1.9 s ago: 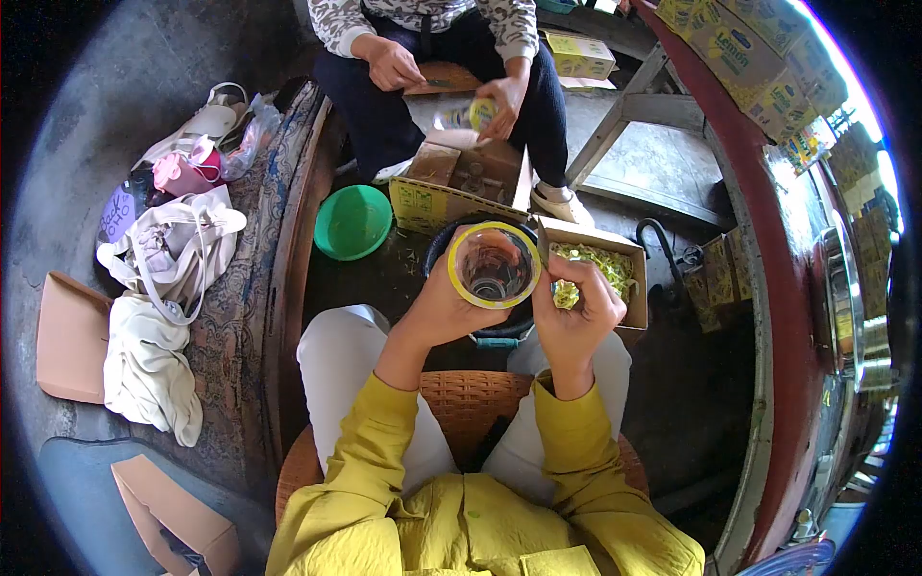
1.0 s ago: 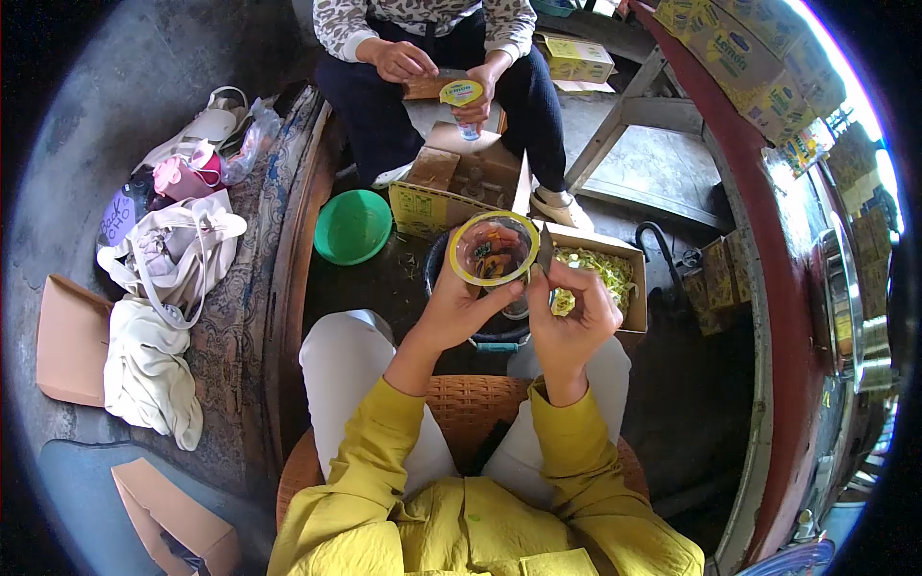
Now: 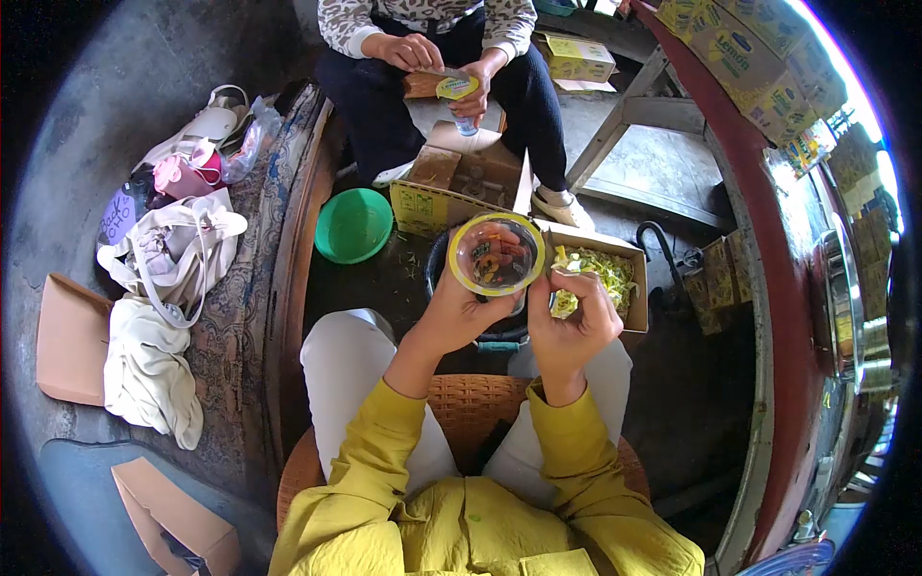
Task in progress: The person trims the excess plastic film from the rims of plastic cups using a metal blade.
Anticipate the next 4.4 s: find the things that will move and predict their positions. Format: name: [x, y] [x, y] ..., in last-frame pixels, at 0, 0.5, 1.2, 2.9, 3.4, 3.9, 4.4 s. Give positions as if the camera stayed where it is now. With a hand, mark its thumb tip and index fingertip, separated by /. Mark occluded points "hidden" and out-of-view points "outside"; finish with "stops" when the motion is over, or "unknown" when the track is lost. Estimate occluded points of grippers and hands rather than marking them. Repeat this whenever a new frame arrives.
clear plastic cup with yellow rim: [496, 256] [497, 258] [502, 263] [493, 266] [497, 273] [497, 276] [491, 279]
left hand: [522, 295]/[503, 227] [520, 299]/[509, 232] [522, 303]/[512, 236] [511, 308]/[507, 244] [510, 316]/[511, 253] [512, 322]/[508, 246] [512, 328]/[496, 253]

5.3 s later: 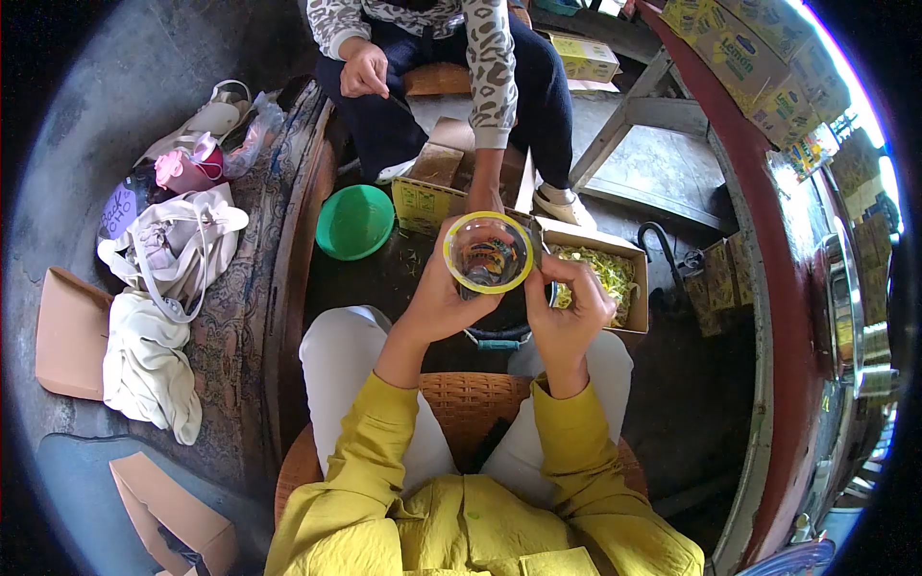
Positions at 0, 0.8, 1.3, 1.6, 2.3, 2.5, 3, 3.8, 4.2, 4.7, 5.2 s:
clear plastic cup with yellow rim: [487, 255] [491, 274] [484, 281] [488, 288] [492, 276] [477, 269] [479, 258] [470, 283] [476, 293] [516, 246] hidden
metal blade: [536, 243] [536, 251] [528, 256] [527, 255] [639, 214] [640, 230] [642, 238] [610, 275] [613, 278] [646, 295] [623, 282]
left hand: [506, 290]/[492, 225] [508, 315]/[505, 242] [502, 326]/[504, 252] [499, 335]/[507, 263] [505, 322]/[515, 264] [498, 309]/[499, 252] [500, 300]/[492, 233] [470, 279]/[474, 286] [468, 314]/[457, 292] [492, 260]/[488, 248] unknown
right hand: [536, 268]/[546, 261] [536, 268]/[544, 264] [532, 273]/[539, 268] [532, 272]/[539, 267] [632, 232]/[641, 225] [630, 242]/[642, 228] [639, 239]/[649, 233] [609, 280]/[614, 269] [611, 280]/[617, 270] [645, 302]/[648, 290] [617, 297]/[619, 285]

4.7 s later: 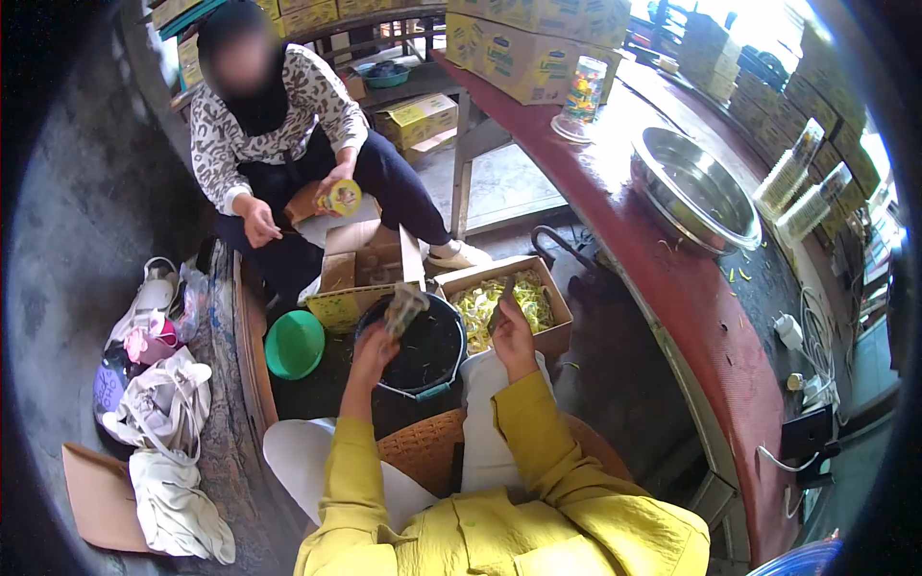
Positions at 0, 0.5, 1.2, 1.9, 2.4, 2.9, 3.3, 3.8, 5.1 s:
clear plastic cup with yellow rim: [402, 311] [568, 23] [579, 87] stops
metal blade: [504, 297] [485, 296] [483, 290] [481, 292] [486, 294] [477, 286] [502, 283] [487, 281] [452, 307]
left hand: [383, 330]/[381, 323] [551, 11]/outside [598, 86]/[580, 50] [324, 563]/[315, 561] [276, 454]/[296, 439] [380, 270]/[375, 265] [403, 288]/[401, 282] [372, 261]/[363, 273] [354, 316]/[355, 299]
right hand: [504, 303]/[505, 292] [484, 310]/[484, 300] [481, 302]/[485, 292] [481, 299]/[484, 291] [486, 299]/[489, 291] [475, 292]/[477, 284] [496, 289]/[503, 284] [481, 288]/[488, 283] [451, 314]/[457, 299]

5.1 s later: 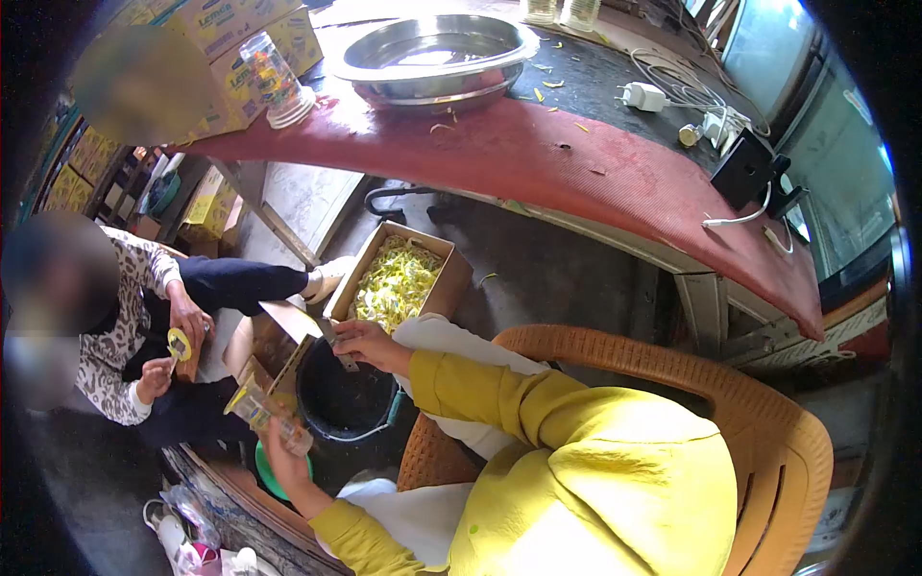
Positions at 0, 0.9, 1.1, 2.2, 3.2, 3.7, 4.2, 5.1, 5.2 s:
metal blade: [333, 340] [239, 380] [257, 395] [259, 411] [268, 379] [269, 404] [269, 408] [278, 406] [278, 407]
plastic cup with yellow Lemon film lid: [268, 413] [268, 399] [269, 404] [273, 411] [275, 405] [287, 407] stops
left hand: [272, 421]/[264, 406] [290, 397]/[256, 392] [291, 399]/[255, 392] [294, 407]/[257, 395] [293, 402]/[259, 406] [305, 398]/[269, 409] stops
right hand: [336, 348]/[332, 329] [258, 375]/[238, 369] [270, 392]/[251, 388] [279, 407]/[263, 407] [285, 373]/[268, 373] [284, 398]/[270, 398] [286, 401]/[269, 402] [291, 399]/[277, 403] [290, 400]/[278, 403]

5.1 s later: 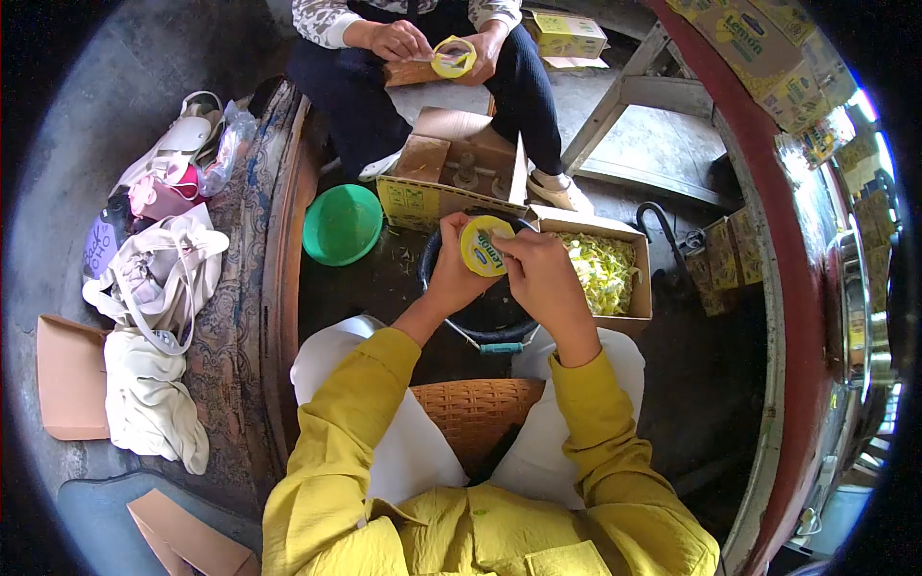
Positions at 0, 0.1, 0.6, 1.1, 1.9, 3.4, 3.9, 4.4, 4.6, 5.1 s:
metal blade: [493, 242] [492, 243] [493, 241] [499, 241] [553, 243] [554, 239] [556, 242] [558, 234] [557, 233] [581, 207]
plastic cup with yellow Lemon film lid: [487, 246] [486, 246] [488, 246] [493, 246] [474, 263] [448, 305] [443, 303] [442, 304] [442, 305] [483, 277]
left hand: [510, 268]/[472, 222] [508, 266]/[472, 222] [503, 267]/[475, 224] [510, 268]/[482, 225] [479, 278]/[474, 242] [468, 309]/[464, 294] [469, 305]/[465, 296] [471, 299]/[465, 298] [467, 303]/[463, 299] [490, 280]/[475, 266]
right hand: [512, 257]/[498, 239] [512, 258]/[498, 241] [519, 262]/[503, 246] [517, 259]/[504, 248] [570, 258]/[563, 233] [574, 257]/[565, 231] [572, 256]/[565, 228] [575, 255]/[568, 227] [574, 253]/[567, 225] [580, 244]/[582, 203]

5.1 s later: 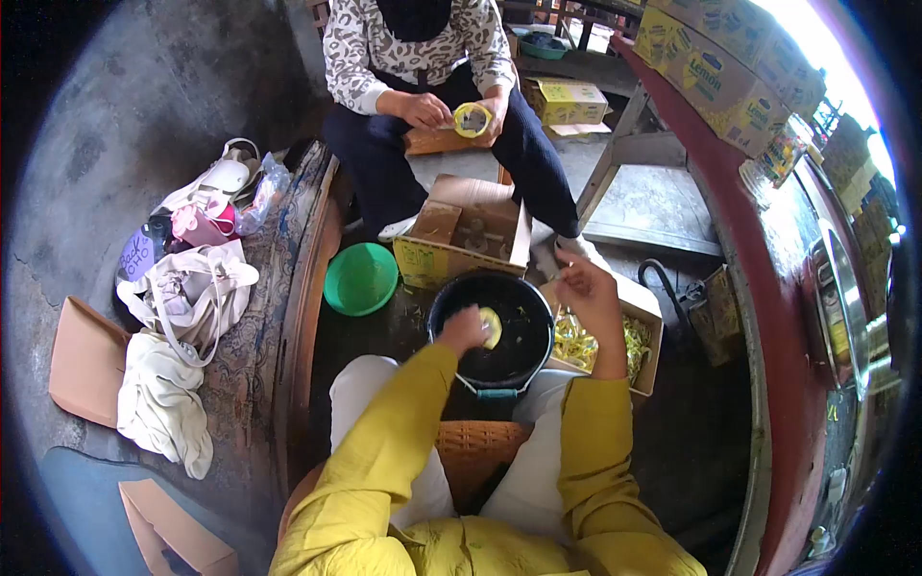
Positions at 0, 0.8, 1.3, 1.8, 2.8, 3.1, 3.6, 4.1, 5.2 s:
metal blade: [556, 256] [529, 263] [497, 274] [494, 270] [486, 275] [488, 278] [490, 275] [502, 280] [504, 276]
plastic cup with yellow Lemon film lid: [483, 328] [469, 319] [476, 280] [473, 280] [471, 279] [470, 280] [474, 289] [468, 288] [481, 290]
left hand: [488, 330]/[476, 318] [486, 318]/[471, 291] [469, 303]/[463, 265] [471, 305]/[455, 262] [466, 309]/[452, 260] [467, 310]/[455, 262] [473, 323]/[468, 277] [469, 323]/[464, 276] [470, 325]/[471, 271]
right hand: [556, 288]/[558, 252] [540, 281]/[541, 257] [532, 275]/[527, 269] [524, 282]/[510, 262] [515, 277]/[520, 241] [515, 281]/[520, 244] [511, 286]/[516, 247] [517, 286]/[522, 246] [524, 282]/[528, 244]

